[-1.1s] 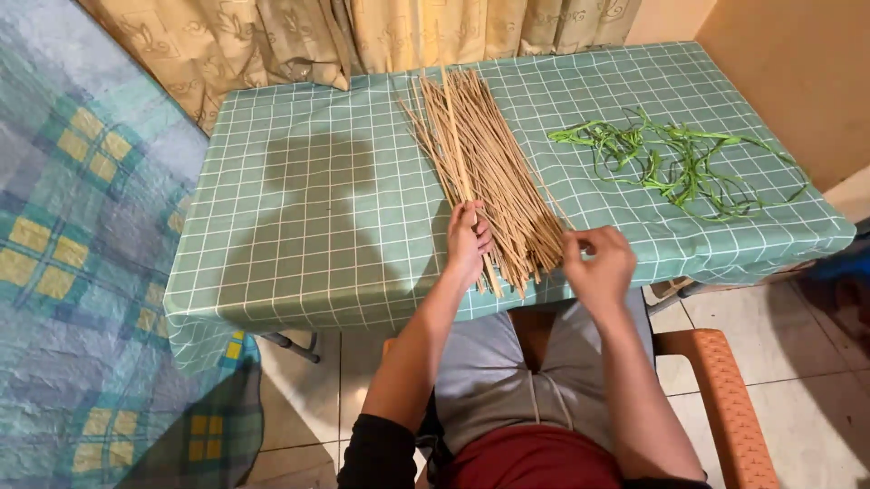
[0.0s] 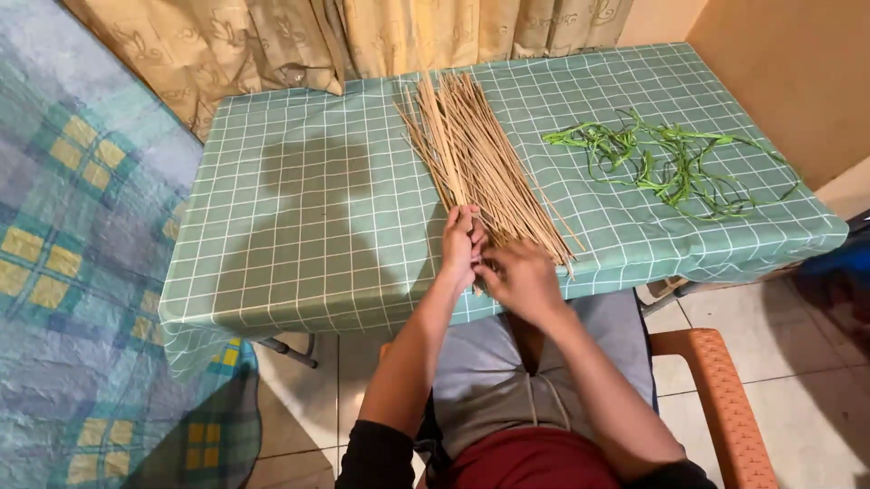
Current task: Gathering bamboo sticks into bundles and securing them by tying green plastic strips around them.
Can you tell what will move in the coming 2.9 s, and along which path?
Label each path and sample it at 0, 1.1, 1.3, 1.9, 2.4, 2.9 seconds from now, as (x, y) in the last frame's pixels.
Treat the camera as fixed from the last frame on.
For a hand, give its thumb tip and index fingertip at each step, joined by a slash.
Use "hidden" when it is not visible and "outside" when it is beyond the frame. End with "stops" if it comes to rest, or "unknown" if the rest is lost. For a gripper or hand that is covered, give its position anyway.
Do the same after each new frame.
single bamboo stick: hidden (530, 170) (532, 165) (455, 160) hidden hidden
right hand: (486, 265)/(487, 255) (572, 223)/(575, 229) (584, 221)/(583, 227) (483, 277)/(494, 279) (480, 301)/(496, 302) (483, 299)/(499, 291)

